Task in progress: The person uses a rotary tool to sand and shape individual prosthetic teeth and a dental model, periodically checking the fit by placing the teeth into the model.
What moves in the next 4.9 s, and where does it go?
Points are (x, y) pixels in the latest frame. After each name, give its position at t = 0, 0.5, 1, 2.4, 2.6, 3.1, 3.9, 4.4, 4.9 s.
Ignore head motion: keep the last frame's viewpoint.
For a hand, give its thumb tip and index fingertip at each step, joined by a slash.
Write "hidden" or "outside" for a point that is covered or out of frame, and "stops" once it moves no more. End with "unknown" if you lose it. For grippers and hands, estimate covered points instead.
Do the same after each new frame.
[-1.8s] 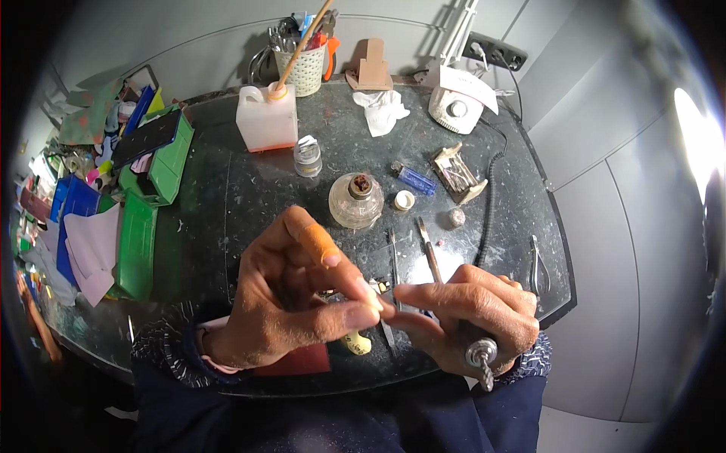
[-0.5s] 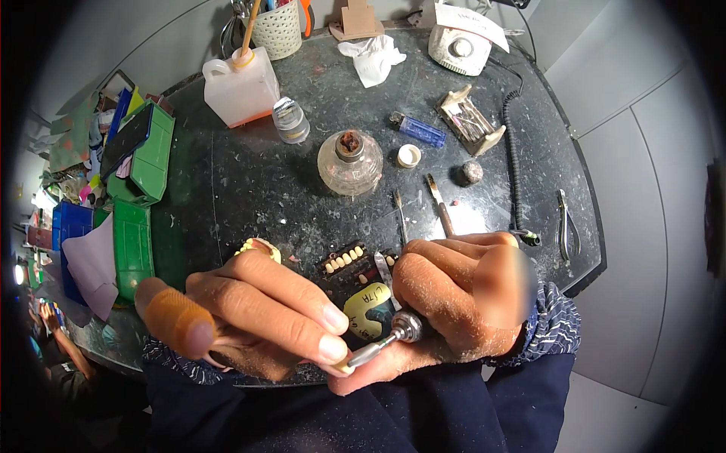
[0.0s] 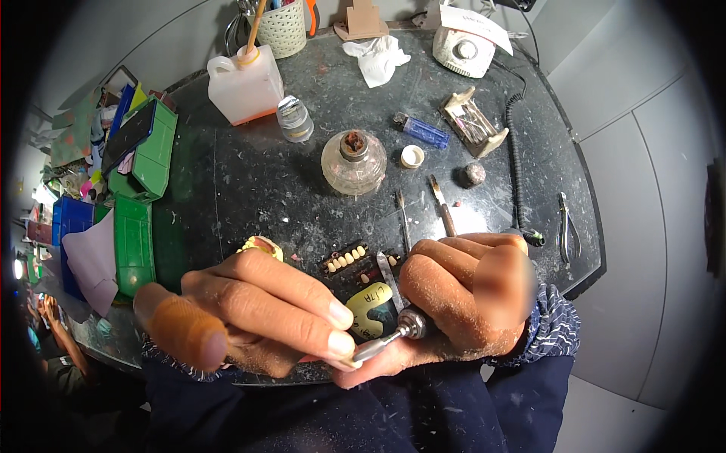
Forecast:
black rotary handpiece with metal burr: (413, 324) (415, 321) (417, 318) (417, 297) (412, 289) (426, 265) (424, 269) (416, 270) (413, 261)
yellow dental model with teeth in pink wax: (261, 248) (261, 248) (261, 248) (280, 258) (295, 259) (332, 269) (331, 277) (325, 275) (325, 269)
small ivory prosthetic tooth: (351, 362) (357, 362) (346, 363) (359, 287) (356, 307) (364, 318) (357, 316) (350, 316) (345, 309)
left hand: (337, 361)/(252, 335) (347, 372)/(240, 315) (361, 357)/(164, 267) (285, 262)/(237, 177) (314, 274)/(228, 164) (332, 296)/(265, 172) (343, 317)/(235, 230) (343, 312)/(246, 220) (334, 313)/(248, 213)

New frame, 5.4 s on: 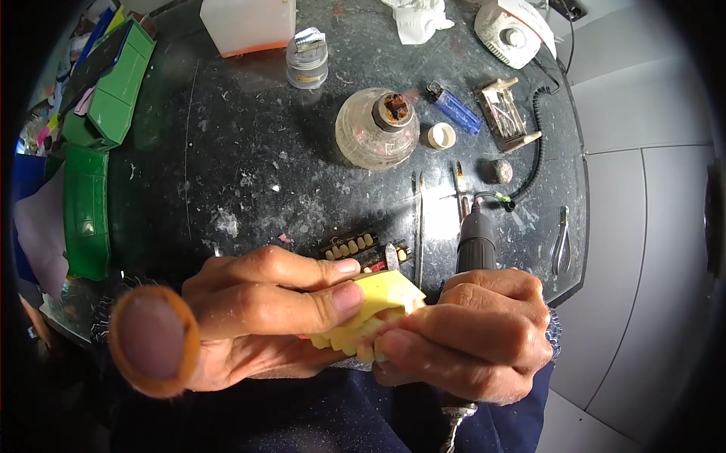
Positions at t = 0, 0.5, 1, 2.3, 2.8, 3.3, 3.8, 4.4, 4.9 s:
black rotary handpiece with metal burr: (473, 294) (469, 293) (471, 294) (494, 338) (572, 314) (548, 310) (539, 308) (538, 316) (527, 313)
yellow dental model with teeth in pink wax: (372, 310) (374, 309) (377, 309) (394, 339) (365, 282) (363, 273) (352, 265) (363, 266) (359, 272)
small ivory prosthetic tooth: hidden hidden hidden (379, 389) (329, 282) (335, 288) (331, 282) (315, 278) (299, 280)
left hand: (353, 340)/(272, 248) (352, 343)/(234, 254) (367, 340)/(182, 358) (361, 399)/(224, 117) (425, 405)/(252, 108) (434, 360)/(240, 126) (426, 340)/(230, 129) (429, 342)/(254, 129) (405, 359)/(257, 126)
right hand: (356, 352)/(384, 338) (359, 353)/(380, 337) (366, 329)/(373, 345) (410, 305)/(424, 248) (467, 323)/(478, 254) (423, 337)/(446, 302) (407, 332)/(438, 296) (401, 342)/(444, 280) (400, 355)/(428, 296)

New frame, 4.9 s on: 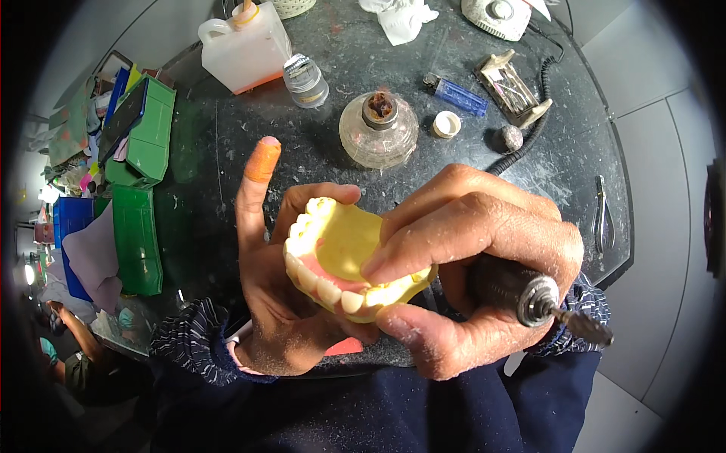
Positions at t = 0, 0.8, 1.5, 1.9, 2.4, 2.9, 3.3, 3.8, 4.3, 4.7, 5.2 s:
black rotary handpiece with metal burr: (516, 291) (530, 304) (528, 273) (528, 284) (529, 274) (514, 300) (497, 298) (500, 286) (493, 283) (489, 285) (485, 271)
yellow dental model with teeth in pink wax: (347, 258) (350, 263) (356, 263) (358, 265) (346, 236) (364, 286) (371, 301) (371, 304) (371, 303) (368, 304) (372, 298)
small ivory prosthetic tooth: (293, 267) (312, 298) (306, 263) (302, 264) (341, 195) (368, 267) (374, 274) (370, 258) (375, 269) (368, 265) (373, 253)
left hand: (390, 341)/(259, 147) (354, 273)/(225, 120) (383, 362)/(250, 143) (374, 369)/(267, 145) (327, 295)/(287, 126) (319, 243)/(415, 248) (342, 250)/(387, 314) (325, 231)/(406, 302) (338, 245)/(403, 307) (331, 244)/(406, 298) (334, 241)/(392, 297)
right hand: (378, 334)/(389, 272) (384, 375)/(390, 316) (393, 351)/(393, 268) (385, 343)/(384, 273) (387, 343)/(398, 274) (384, 310)/(392, 263) (382, 298)/(369, 265) (389, 310)/(374, 248) (396, 297)/(375, 252) (395, 301)/(369, 249) (397, 285)/(371, 244)

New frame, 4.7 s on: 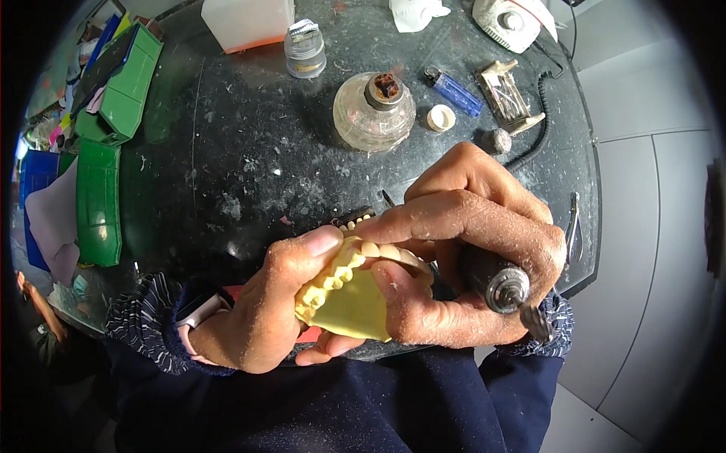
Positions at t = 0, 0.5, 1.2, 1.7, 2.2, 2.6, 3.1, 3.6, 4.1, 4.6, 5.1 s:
black rotary handpiece with metal burr: (497, 280) (490, 266) (501, 299) (509, 331) (466, 275) (443, 281) (448, 278) (451, 284) (449, 280) (453, 276) (447, 280)
yellow dental model with teeth in pink wax: (354, 291) (358, 285) (229, 193) (211, 195) stops
small ivory prosthetic tooth: (370, 249) (374, 236) (393, 264) (401, 304) (371, 311) (373, 307) (385, 304) (394, 309) (395, 308) (378, 303) (384, 305)
left hand: (325, 223)/(394, 288) (326, 220)/(380, 286) (224, 175)/(205, 126) (391, 317)/(357, 213) (337, 318)/(294, 199) (333, 350)/(319, 242) (338, 324)/(304, 179) (340, 315)/(285, 122) (350, 316)/(318, 132) (345, 302)/(202, 77) (365, 302)/(185, 68)
right hand: (393, 290)/(376, 231) (394, 274)/(374, 226) (382, 275)/(386, 258) (425, 293)/(434, 282) (377, 345)/(447, 261) (371, 361)/(430, 271) (371, 360)/(423, 265) (371, 361)/(423, 268) (372, 350)/(421, 261) (373, 356)/(426, 261) (372, 349)/(431, 265)

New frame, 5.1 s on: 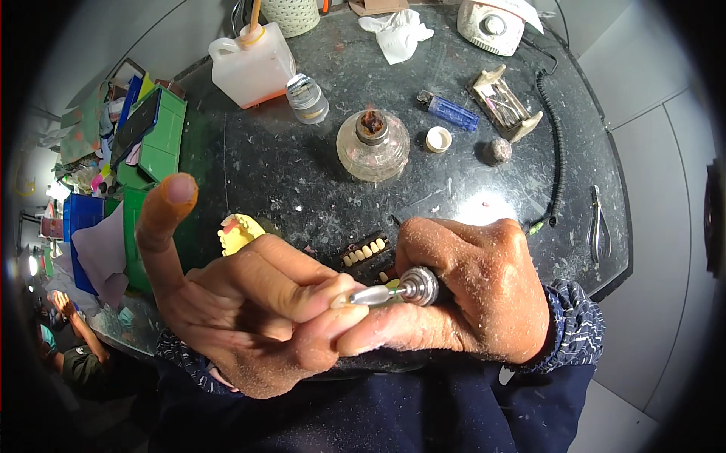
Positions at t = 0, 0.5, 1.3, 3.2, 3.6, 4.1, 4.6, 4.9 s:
black rotary handpiece with metal burr: (422, 287) (491, 299) (453, 293) (418, 286) (425, 288) (413, 286) (425, 281) (427, 278)
yellow dental model with teeth in pink wax: (239, 232) (239, 232) (249, 244) (338, 284) (337, 284) (333, 287) (339, 275) (335, 275)
small ivory prosthetic tooth: (341, 301) hidden hidden (347, 312) (352, 312) (320, 316) hidden hidden
left hand: (329, 299)/(195, 152) (346, 291)/(228, 147) (252, 249)/(223, 185) (351, 310)/(256, 236) (352, 318)/(234, 235) (341, 325)/(198, 225) (346, 312)/(212, 215) (346, 320)/(204, 213)
right hand: (353, 345)/(411, 275) (380, 311)/(354, 272) (384, 297)/(372, 275) (368, 306)/(350, 305) (372, 314)/(353, 314) (346, 301)/(354, 300) (337, 310)/(331, 313) (339, 308)/(333, 309)

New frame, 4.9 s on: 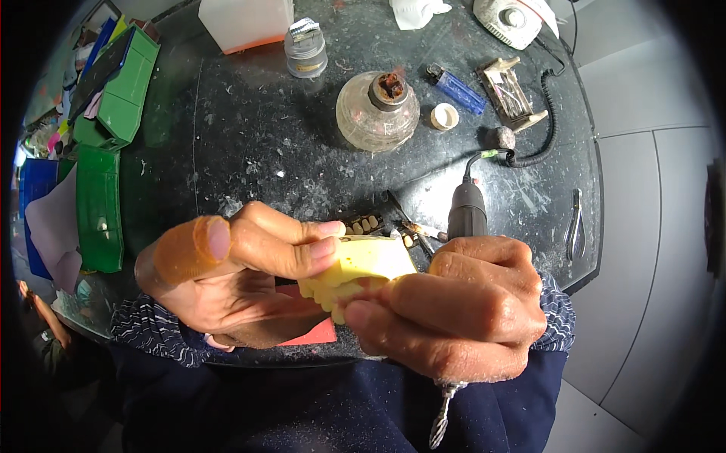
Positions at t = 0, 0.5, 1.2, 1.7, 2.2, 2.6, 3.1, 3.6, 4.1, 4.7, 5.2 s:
black rotary handpiece with metal burr: (463, 277) (461, 278) (464, 320) (464, 313) (461, 313) (453, 293) (455, 294) (469, 281) (472, 272) (482, 299) (479, 315)
yellow dental model with teeth in pink wax: (358, 272) (342, 272) (333, 272) (331, 280) (332, 283) (332, 267) (334, 271) (350, 267) (339, 253) (354, 276) (358, 281)
small ivory prosthetic tooth: hidden hidden (350, 276) (354, 272) (350, 260) (346, 251) (339, 242) (333, 233) (307, 213) (340, 277) (328, 325)
left hand: (355, 319)/(177, 182) (356, 273)/(131, 175) (344, 268)/(217, 103) (369, 273)/(253, 102) (392, 282)/(246, 108) (350, 260)/(276, 112) (393, 270)/(277, 112) (348, 250)/(270, 108) (322, 239)/(249, 99) (346, 271)/(242, 103) (346, 311)/(164, 224)
right hand: (349, 307)/(354, 314) (353, 309)/(359, 305) (344, 287)/(365, 253) (364, 274)/(358, 255) (365, 280)/(356, 259) (359, 270)/(353, 236) (364, 268)/(360, 245) (372, 273)/(367, 214) (371, 289)/(376, 197) (357, 295)/(368, 223) (339, 322)/(383, 300)

